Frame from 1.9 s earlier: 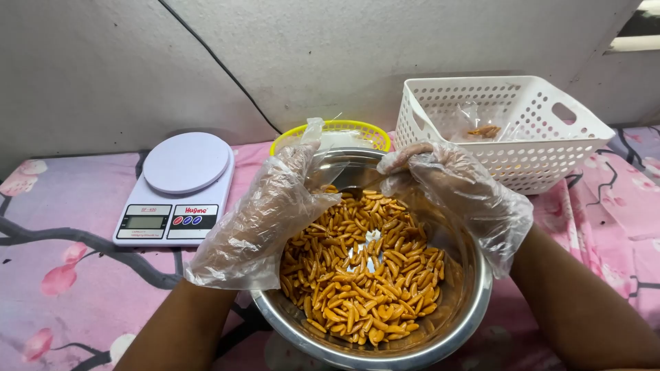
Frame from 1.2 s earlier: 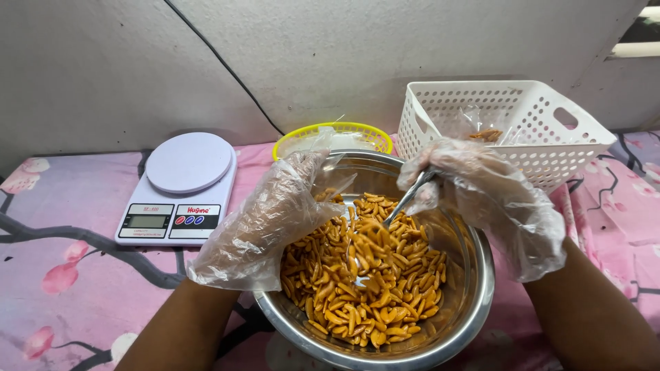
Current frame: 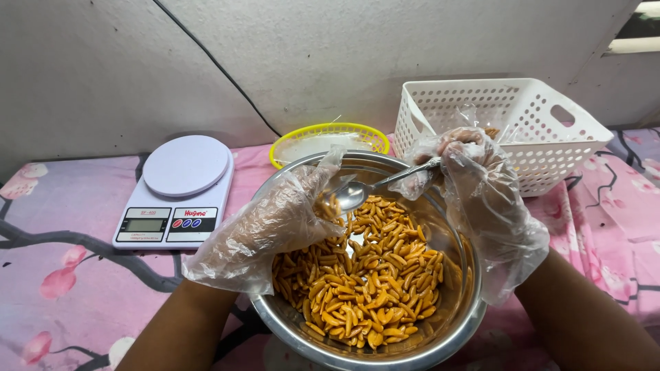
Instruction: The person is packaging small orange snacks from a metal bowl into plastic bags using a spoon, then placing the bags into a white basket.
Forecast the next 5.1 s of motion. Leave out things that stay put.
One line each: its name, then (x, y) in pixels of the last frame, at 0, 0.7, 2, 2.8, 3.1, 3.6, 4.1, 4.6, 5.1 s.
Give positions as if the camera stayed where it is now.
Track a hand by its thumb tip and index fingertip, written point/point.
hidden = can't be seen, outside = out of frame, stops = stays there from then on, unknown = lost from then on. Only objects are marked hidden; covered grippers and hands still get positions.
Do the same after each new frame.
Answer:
metal spoon: (377, 184) (411, 185) (362, 255) stops
small clear snack bag: (328, 207) (306, 175) (361, 183) (357, 215) (359, 215) (370, 200) (443, 87) (418, 122) (411, 123)
left hand: (346, 235)/(340, 161) (292, 184)/(315, 132) (328, 176)/(335, 169) (353, 223)/(355, 216) (356, 224)/(357, 221) (359, 220)/(360, 216) (336, 215)/(319, 230) (326, 223)/(323, 231) (326, 185)/(344, 197)
right hand: (434, 146)/(432, 153) (503, 138)/(477, 134) (400, 182)/(402, 168) (393, 216)/(391, 202) (383, 213)/(383, 201) (405, 197)/(408, 189) (469, 71)/(465, 77) (416, 110)/(417, 111) (427, 110)/(419, 95)

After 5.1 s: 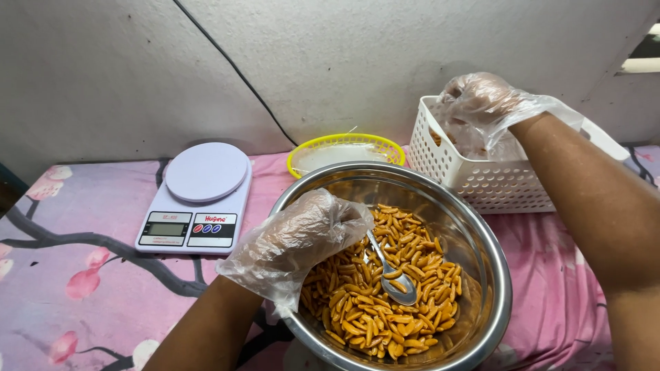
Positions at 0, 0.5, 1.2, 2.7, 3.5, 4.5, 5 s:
small clear snack bag: (439, 135) (454, 133) stops
small clear snack bag: hidden hidden hidden hidden hidden (357, 173) (337, 194)
small clear snack bag: (511, 145) (511, 145) (490, 124) (484, 139) stops
left hand: (364, 194)/(380, 206) (357, 164)/(403, 179) (361, 216)/(351, 228) (352, 227)/(351, 227) (369, 239)/(370, 225) (356, 171)/(356, 155) (341, 185)/(337, 168)
right hand: (449, 122)/(440, 107) (484, 100)/(469, 91) (493, 98)/(501, 100) (310, 173)/(314, 152) (321, 158)/(328, 152) (390, 149)/(358, 150) (371, 238)/(373, 242)

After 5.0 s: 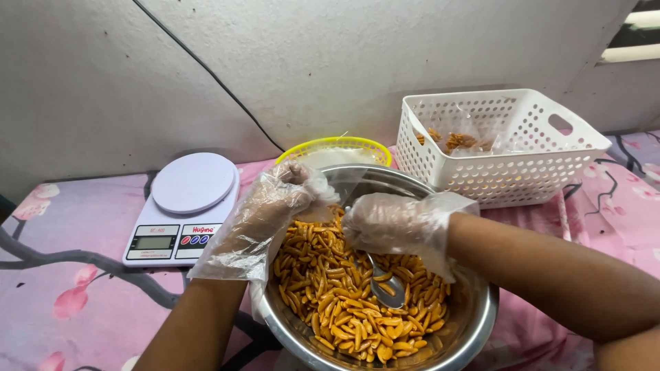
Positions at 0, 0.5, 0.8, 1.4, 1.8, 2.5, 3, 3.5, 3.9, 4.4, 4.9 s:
metal spoon: (376, 270) (396, 232) (411, 230) (446, 161) (410, 178) (389, 181) (377, 196) (420, 192) (402, 242) (411, 215) (400, 184)
small clear snack bag: (319, 201) (321, 200) (321, 200) (324, 200) (329, 209) (346, 200) (341, 204) (335, 213) stops
left hand: (321, 192)/(317, 175) (320, 186)/(324, 183) (323, 188)/(333, 184) (331, 190)/(336, 187) (334, 193)/(338, 198) (360, 235)/(347, 147) (351, 240)/(354, 159) (344, 234)/(335, 171) (349, 243)/(336, 172) (348, 248)/(338, 171) (348, 252)/(337, 172)
right hand: (358, 243)/(361, 247) (362, 193)/(365, 189) (419, 176)/(405, 177) (522, 158)/(553, 161) (485, 151)/(469, 151) (438, 149)/(433, 155) (439, 186)/(423, 176) (439, 151)/(432, 154) (402, 184)/(400, 195) (442, 155)/(434, 148) (455, 133)/(455, 137)

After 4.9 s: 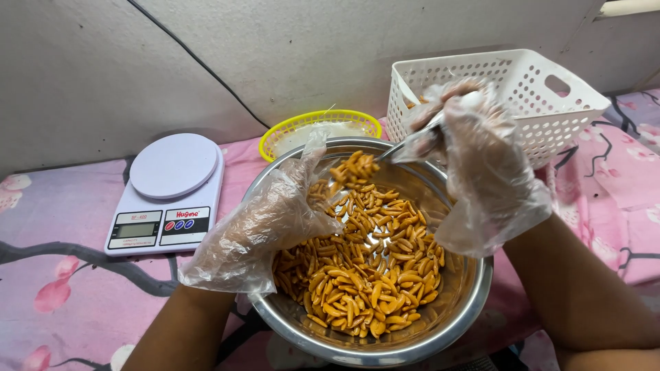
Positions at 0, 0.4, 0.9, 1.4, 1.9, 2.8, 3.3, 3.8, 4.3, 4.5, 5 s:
metal spoon: (386, 155) (373, 155) (428, 106) (417, 112) (369, 200) (371, 209) stops
small clear snack bag: (322, 191) (322, 186) (287, 160) (282, 173) (309, 182) (351, 207) (374, 173) (456, 87) (438, 100) (435, 100) (428, 100)
left hand: (337, 229)/(323, 146) (338, 225)/(333, 141) (293, 197)/(305, 113) (271, 203)/(313, 127) (282, 193)/(329, 148) (332, 208)/(352, 190) (347, 209)/(345, 194) (330, 207)/(342, 209) (326, 214)/(346, 214) (341, 204)/(339, 185) (322, 216)/(319, 223)
right hand: (444, 96)/(444, 101) (436, 122)/(438, 117) (539, 74)/(542, 70) (530, 77)/(528, 79) (394, 164)/(376, 145) (378, 192)/(374, 192) (388, 154)/(389, 155) (467, 55)/(466, 67) (429, 64)/(427, 71) (425, 69)/(424, 76) (413, 82)/(411, 76)

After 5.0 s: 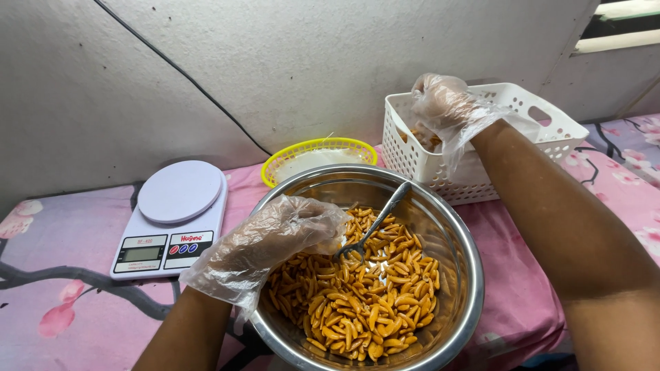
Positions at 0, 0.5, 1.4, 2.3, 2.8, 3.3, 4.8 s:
metal spoon: (373, 227) (373, 227) (373, 227) (373, 227) (376, 235) (389, 200) (338, 215)
small clear snack bag: hidden hidden hidden (337, 196) (332, 203) (317, 210) (313, 212)
left hand: (326, 236)/(323, 243) (324, 240)/(299, 249) (344, 228)/(340, 208) (310, 198)/(309, 180) (313, 211)/(313, 203) (315, 209)/(310, 205) (316, 190)/(317, 177)
right hand: (409, 111)/(406, 106) (383, 141)/(384, 133) (340, 130)/(348, 129) (367, 182)/(350, 161) (387, 195)/(375, 166) (391, 150)/(400, 173) (370, 165)/(362, 162)

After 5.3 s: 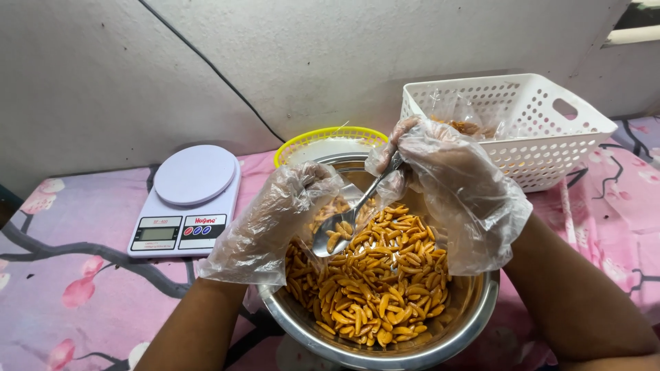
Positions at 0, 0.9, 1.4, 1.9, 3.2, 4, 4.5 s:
metal spoon: (359, 205) (368, 164) (389, 183) (390, 226) (385, 159) (416, 119) (360, 118)
small clear snack bag: (332, 205) (330, 186) (323, 182) (330, 183) (331, 193) (319, 181) (321, 177)
left hand: (323, 182)/(326, 183) (344, 200)/(329, 143) (313, 186)/(315, 148) (331, 213)/(324, 152) (350, 218)/(333, 165) (327, 214)/(331, 153) (325, 211)/(333, 156)
right hand: (404, 147)/(395, 145) (429, 120)/(431, 114) (400, 136)/(393, 135) (389, 155)/(390, 160) (453, 116)/(451, 118) (504, 97)/(517, 98) (446, 121)/(451, 121)

